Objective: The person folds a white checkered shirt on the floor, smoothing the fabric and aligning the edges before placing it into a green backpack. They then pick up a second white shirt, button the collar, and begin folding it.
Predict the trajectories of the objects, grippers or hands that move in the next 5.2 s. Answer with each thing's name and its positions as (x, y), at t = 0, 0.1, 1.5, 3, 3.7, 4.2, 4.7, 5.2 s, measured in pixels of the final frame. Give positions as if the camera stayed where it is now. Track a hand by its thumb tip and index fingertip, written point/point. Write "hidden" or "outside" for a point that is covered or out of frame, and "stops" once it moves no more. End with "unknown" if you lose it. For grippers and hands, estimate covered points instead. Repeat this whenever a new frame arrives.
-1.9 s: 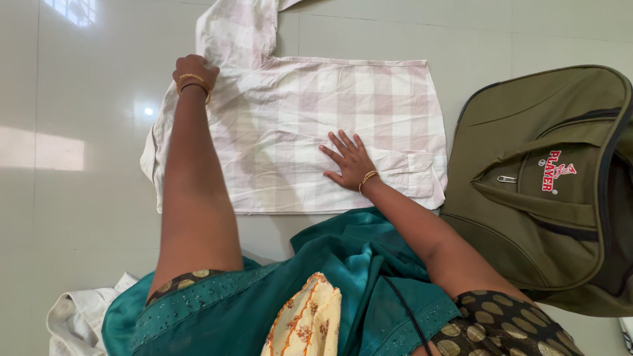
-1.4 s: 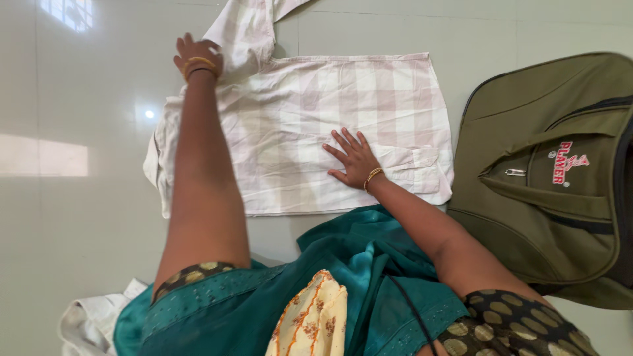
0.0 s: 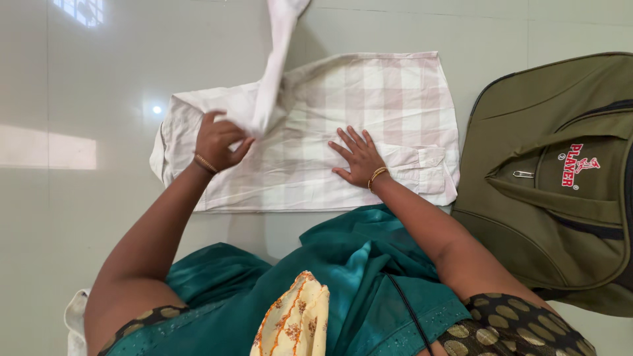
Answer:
white and pink checkered shirt: (309, 136) (309, 137) (318, 148) (318, 156) (315, 157) (313, 158) stops
left hand: (250, 139)/(244, 140) (245, 138)/(236, 138) (263, 176)/(280, 160) (272, 178)/(260, 161) (224, 123)/(217, 112) (211, 127)/(206, 112) (202, 128)/(195, 111) (187, 118)/(168, 101)
right hand: (333, 170)/(330, 143) (333, 171)/(330, 143) (403, 114)/(419, 106) (404, 149)/(407, 141) (372, 153)/(376, 133) (371, 153)/(375, 132) (371, 152)/(379, 128) (372, 152)/(379, 128)

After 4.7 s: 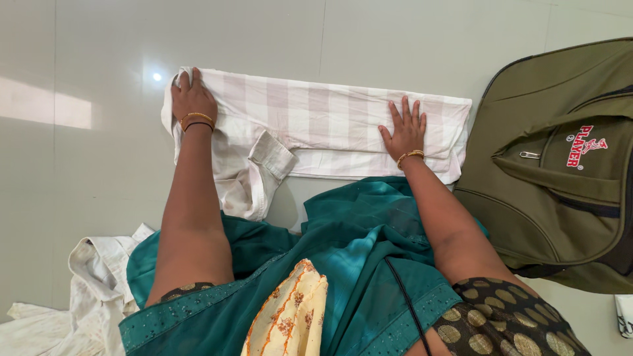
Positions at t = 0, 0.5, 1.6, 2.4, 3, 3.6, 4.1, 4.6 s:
left hand: (202, 92)/(194, 72) (185, 79)/(165, 59) (255, 90)/(241, 58) (325, 126)/(321, 95) stops
right hand: (380, 127)/(391, 102) (380, 127)/(391, 101) (377, 122)/(387, 97) (334, 124)/(342, 95) (402, 107)/(421, 84) (324, 123)/(329, 96) (398, 101)/(414, 80) (338, 113)/(344, 86)

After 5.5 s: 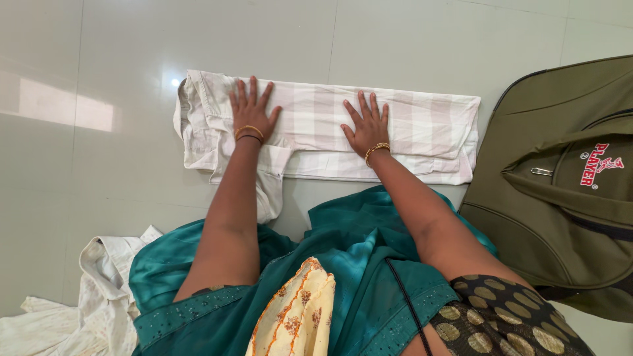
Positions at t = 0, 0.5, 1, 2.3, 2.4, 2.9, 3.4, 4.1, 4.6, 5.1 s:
white and pink checkered shirt: (326, 132) (324, 130) (326, 128) (325, 122) (324, 121) (326, 119) (318, 119) (315, 122) (311, 121) (310, 118)
left hand: (279, 107)/(270, 82) (256, 95)/(245, 69) (280, 156)/(255, 132) (293, 133)/(297, 121) (286, 131)/(289, 118) (237, 117)/(245, 106) (218, 88)/(216, 87) (213, 67)/(217, 67) (213, 68)/(213, 65) (351, 123)/(345, 93)
right hand: (342, 126)/(345, 103) (344, 125)/(347, 102) (347, 123)/(351, 101) (447, 135)/(430, 128) (428, 129)/(425, 130) (422, 122)/(426, 113) (448, 109)/(454, 100) (451, 104)/(457, 97) (451, 107)/(456, 100) (453, 89)/(458, 79)

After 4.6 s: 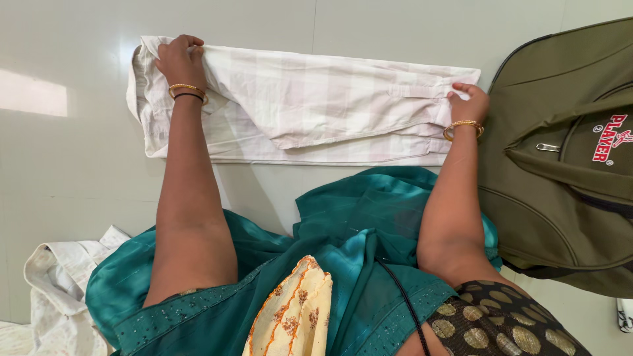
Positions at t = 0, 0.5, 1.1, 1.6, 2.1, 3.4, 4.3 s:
white and pink checkered shirt: (307, 109) (305, 106) (305, 102) (307, 104) (303, 100) (297, 98) (304, 96)
left hand: (200, 50)/(199, 46) (348, 112)/(343, 80) (323, 108)/(319, 76) (270, 86)/(255, 55) (224, 67)/(198, 38) (326, 106)/(324, 75) (273, 87)/(265, 58)
right hand: (448, 95)/(454, 88) (452, 77)/(458, 66) (405, 82)/(419, 62) (405, 84)/(420, 64) (404, 79)/(418, 60) (351, 74)/(364, 47) (382, 69)/(399, 44)

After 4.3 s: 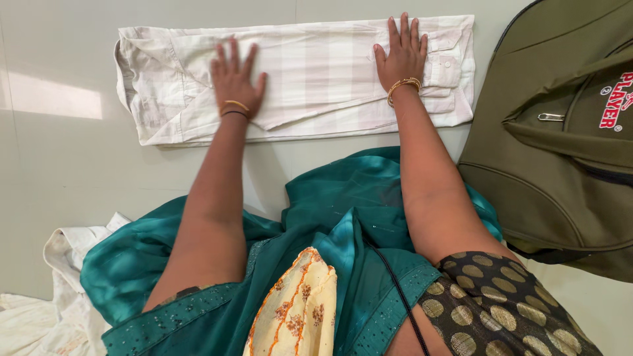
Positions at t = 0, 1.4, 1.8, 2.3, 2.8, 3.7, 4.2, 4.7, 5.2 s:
white and pink checkered shirt: (297, 81) (288, 83) (288, 89) (239, 89) (237, 89) (232, 86) (232, 89) stops
left hand: (264, 73)/(253, 43) (222, 66)/(205, 36) (231, 74)/(217, 53) (281, 54)/(319, 52) (288, 89)/(291, 75) (271, 46)/(262, 56) (273, 36)/(271, 29) (316, 33)/(317, 28) (322, 39)/(312, 32)
right hand: (376, 45)/(392, 18) (436, 65)/(443, 59) (423, 67)/(442, 53) (354, 52)/(343, 51) (349, 58)/(342, 38) (300, 112)/(289, 89) (299, 114)/(286, 90) (300, 113)/(294, 91) (301, 112)/(293, 93)

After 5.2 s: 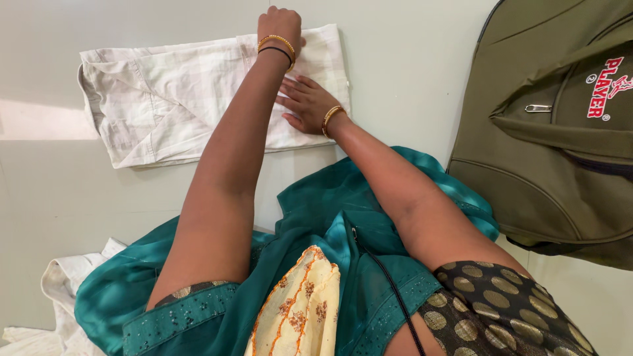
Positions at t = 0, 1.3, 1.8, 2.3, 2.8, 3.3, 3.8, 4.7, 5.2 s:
left hand: (302, 42)/(291, 35) (277, 72)/(272, 42) (322, 107)/(320, 74) (255, 85)/(250, 76) (253, 86)/(250, 91) (309, 95)/(295, 66) (280, 101)/(259, 69) (281, 100)/(258, 69) (304, 74)/(281, 47)
right hand: (285, 116)/(275, 97) (317, 69)/(321, 38) (324, 62)/(335, 27) (324, 65)/(335, 32) (325, 65)/(336, 32) (322, 65)/(332, 31) (282, 89)/(278, 54) (292, 92)/(297, 63) (293, 92)/(294, 57)

